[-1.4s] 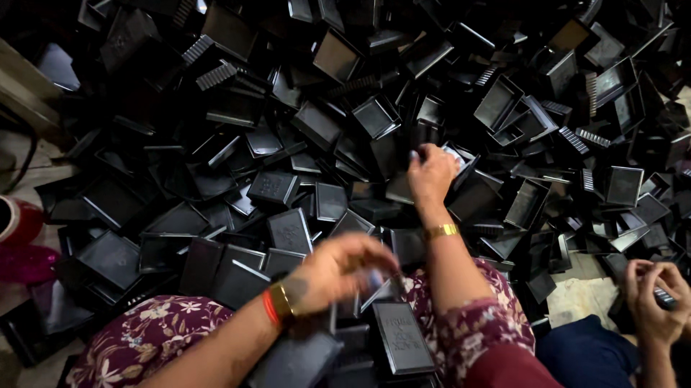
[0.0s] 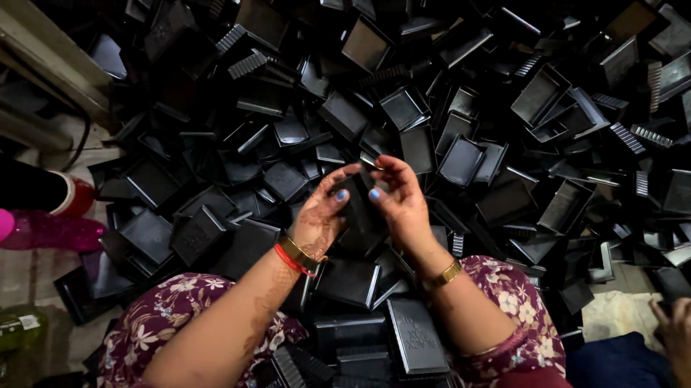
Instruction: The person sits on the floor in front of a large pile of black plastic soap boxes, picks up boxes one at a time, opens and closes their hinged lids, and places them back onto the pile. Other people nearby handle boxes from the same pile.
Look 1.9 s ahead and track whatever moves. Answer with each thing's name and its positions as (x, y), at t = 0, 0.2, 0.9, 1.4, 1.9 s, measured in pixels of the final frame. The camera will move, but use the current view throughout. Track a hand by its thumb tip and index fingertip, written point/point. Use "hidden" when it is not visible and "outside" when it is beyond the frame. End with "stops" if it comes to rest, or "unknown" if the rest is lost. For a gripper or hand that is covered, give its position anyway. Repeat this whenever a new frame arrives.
black plastic soap box: (360, 210) (344, 209) (350, 189) (358, 186) (365, 192)
left hand: (339, 192)/(353, 167) (318, 184)/(350, 166) (343, 199)/(336, 158) (344, 188)/(338, 174) (335, 182)/(342, 182)
right hand: (372, 192)/(376, 162) (373, 194)/(364, 178) (373, 203)/(361, 178) (380, 190)/(381, 169) (382, 179)/(378, 171)

